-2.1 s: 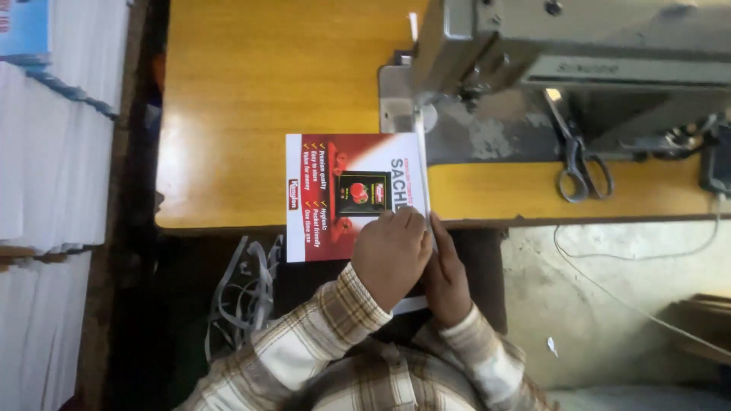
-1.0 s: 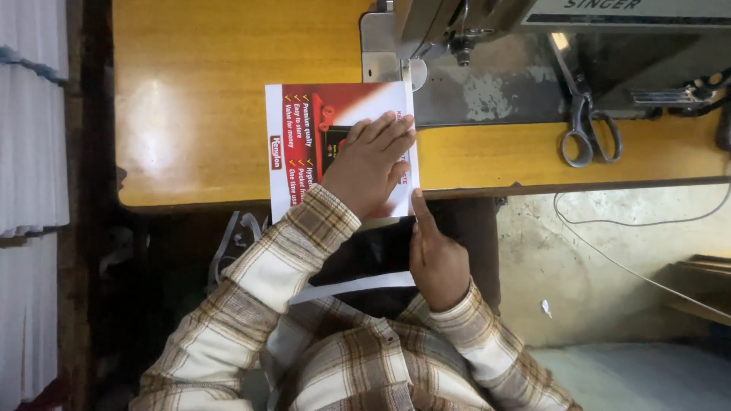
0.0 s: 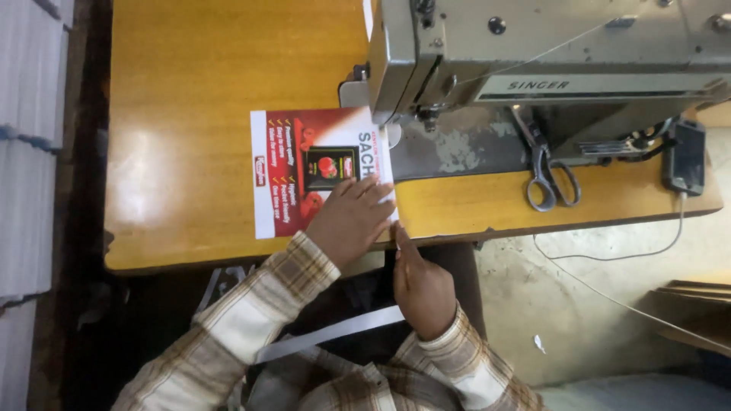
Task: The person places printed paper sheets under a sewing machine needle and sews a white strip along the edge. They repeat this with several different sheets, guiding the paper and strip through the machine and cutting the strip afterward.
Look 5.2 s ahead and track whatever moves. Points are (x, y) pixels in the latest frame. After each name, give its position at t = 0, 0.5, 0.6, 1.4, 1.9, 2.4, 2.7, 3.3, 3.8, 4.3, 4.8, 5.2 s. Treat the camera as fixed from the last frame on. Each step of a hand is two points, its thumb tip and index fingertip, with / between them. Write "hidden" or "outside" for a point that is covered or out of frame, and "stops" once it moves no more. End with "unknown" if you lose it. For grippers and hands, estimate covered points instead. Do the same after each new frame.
red Sachet printed sheet: (323, 171) (317, 128) (319, 125) (315, 111) (314, 114) (315, 114) (318, 114) (314, 106) (314, 84) (312, 77) stops
long white strip: (392, 200) (388, 171) (388, 168) (390, 191) (394, 225) (393, 216) (392, 212) (390, 206) (391, 187) stops
left hand: (395, 222)/(397, 202) (380, 191)/(389, 181) (379, 186)/(388, 175) (384, 178)/(387, 170) (403, 181)/(389, 158) (400, 188)/(390, 161) (402, 216)/(394, 178) (401, 218)/(391, 181) (402, 197)/(390, 162) (394, 229)/(393, 206) (5, 77)/outside outside
right hand: (402, 256)/(396, 224) (398, 216)/(390, 190) (399, 209)/(390, 185) (400, 232)/(394, 203) (404, 271)/(400, 235) (400, 279)/(399, 245) (402, 282)/(398, 248) (404, 274)/(397, 238) (401, 254)/(395, 216) (403, 273)/(402, 244) stops

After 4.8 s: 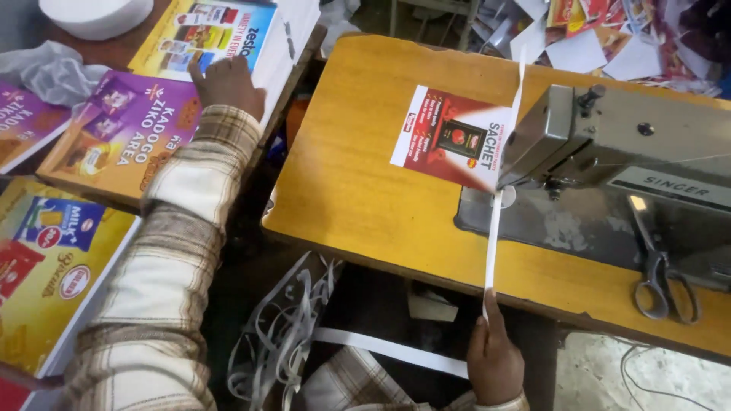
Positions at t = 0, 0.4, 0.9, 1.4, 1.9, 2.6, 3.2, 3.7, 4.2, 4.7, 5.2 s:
yellow and blue Zesta printed sheet: (206, 40) (244, 35) (433, 236) (436, 250) (438, 249) (435, 246) (435, 242) (438, 232) (439, 218) (442, 206) (445, 181)
long white strip: (492, 245) (492, 244) (489, 261) (492, 263) (494, 263) (491, 262) (487, 264) (489, 255) (491, 249) (489, 246) (492, 234)
left hand: (262, 85)/(238, 61) (260, 61)/(262, 73) (469, 298)/(470, 287) (483, 313)/(480, 298) (491, 319)/(481, 302) (482, 252)/(486, 233) (486, 257)/(497, 235) (490, 261)/(493, 230) (490, 259)/(493, 230) (469, 278)/(486, 267) (486, 250)/(488, 238)
right hand: (480, 323)/(489, 293) (479, 324)/(488, 295) (488, 323)/(491, 294) (496, 320)/(494, 289) (497, 320)/(492, 288) (485, 321)/(493, 290) (475, 328)/(482, 293) (474, 322)/(487, 292) (478, 317)/(489, 288) (483, 303)/(490, 274) (488, 277)/(488, 249)

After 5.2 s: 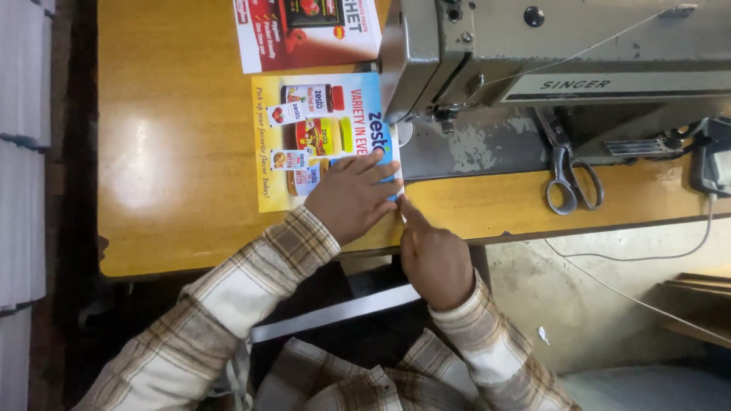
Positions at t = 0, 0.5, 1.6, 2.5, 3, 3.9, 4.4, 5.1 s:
yellow and blue Zesta printed sheet: (324, 140) (320, 105) (322, 103) stops
purple and orange Kadogo printed sheet: hidden hidden hidden outside outside (276, 235) (333, 258) (336, 258)
long white strip: (400, 183) (396, 155) (404, 211) (402, 192) (401, 198) (400, 216) (404, 222) (407, 232)
left hand: (399, 204)/(398, 187) (397, 181)/(394, 157) (412, 182)/(395, 167) (402, 259)/(410, 248) outside (345, 265)/(345, 254) (437, 292)/(406, 260) (401, 229)/(388, 224)
right hand: (408, 233)/(401, 201) (405, 192)/(397, 172) (410, 276)/(407, 235) (419, 283)/(414, 252) (413, 285)/(413, 246) (407, 296)/(408, 256) (425, 294)/(410, 264) (421, 294)/(413, 257)

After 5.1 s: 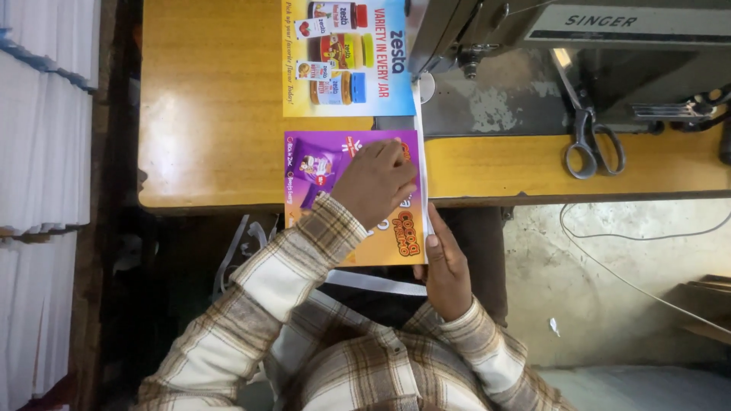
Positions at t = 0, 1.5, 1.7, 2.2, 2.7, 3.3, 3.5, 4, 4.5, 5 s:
purple and orange Kadogo printed sheet: (354, 198) (353, 195) (354, 190) (351, 169) (351, 150) (350, 147) (351, 146) (352, 141) (349, 128) (347, 95)
long white strip: (424, 177) (421, 170) (421, 166) (421, 152) (421, 151) (422, 159) (421, 160) (421, 159) (419, 153) (417, 134)
left hand: (417, 181)/(405, 177) (435, 189)/(419, 155) (434, 185)/(418, 151) (432, 163)/(420, 128) (431, 143)/(420, 112) (427, 141)/(412, 107) (425, 138)/(411, 106) (424, 140)/(417, 123) (422, 167)/(418, 139) (413, 157)/(418, 149)
right hand: (434, 235)/(428, 203) (423, 241)/(422, 206) (422, 237)/(421, 202) (423, 213)/(423, 179) (427, 212)/(427, 178) (425, 228)/(428, 194) (424, 231)/(427, 198) (426, 234)/(426, 200) (427, 214)/(422, 179) (425, 184)/(418, 156)

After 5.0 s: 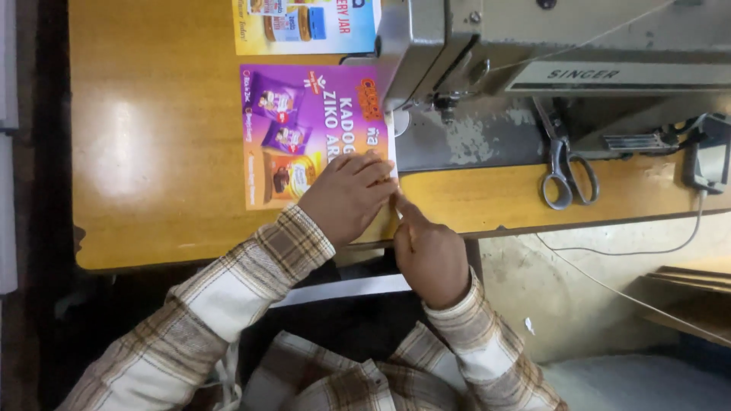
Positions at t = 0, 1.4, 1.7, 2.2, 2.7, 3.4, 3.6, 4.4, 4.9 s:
purple and orange Kadogo printed sheet: (316, 136) (310, 88) (311, 89) (315, 87) (313, 91) (311, 81) stops
long white strip: (394, 171) (395, 198) (397, 198) (400, 202) (397, 201) (406, 224) (411, 226) (402, 207) (400, 203)
left hand: (391, 196)/(395, 186) (394, 162)/(394, 155) (403, 168)/(397, 149) (406, 185)/(395, 164) (403, 219)/(398, 188) (391, 207)/(406, 184) (397, 207)/(410, 181) (400, 213)/(400, 196) (405, 228)/(398, 206)
right hand: (405, 226)/(396, 194) (404, 249)/(401, 212) (401, 269)/(404, 234) (407, 276)/(407, 240) (407, 278)/(406, 241) (420, 284)/(415, 242) (428, 286)/(419, 242) (405, 286)/(408, 249) (405, 282)/(405, 244)

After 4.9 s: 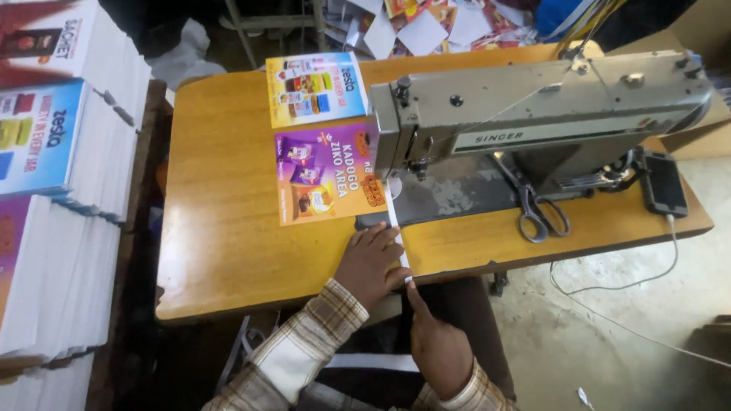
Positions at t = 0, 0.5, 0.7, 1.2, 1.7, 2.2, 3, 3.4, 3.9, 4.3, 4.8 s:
long white strip: (402, 253) (401, 250) (401, 249) (400, 250) (399, 246) (398, 238) (403, 243) (401, 243) stops
left hand: (408, 273)/(400, 256) (409, 276)/(402, 266) (409, 275)/(405, 264) (407, 274)/(403, 260) (406, 270)/(401, 251) (405, 255)/(401, 236) (402, 309)/(406, 283) (271, 347)/(269, 334) (291, 350)/(292, 337) (278, 347)/(280, 338) (290, 346)/(292, 336)
right hand: (415, 324)/(411, 288) (416, 323)/(411, 288) (415, 322)/(411, 289) (417, 322)/(411, 288) (416, 314)/(409, 284) (411, 300)/(409, 270) (422, 313)/(420, 284) (417, 319)/(415, 290) (409, 322)/(413, 287) stops

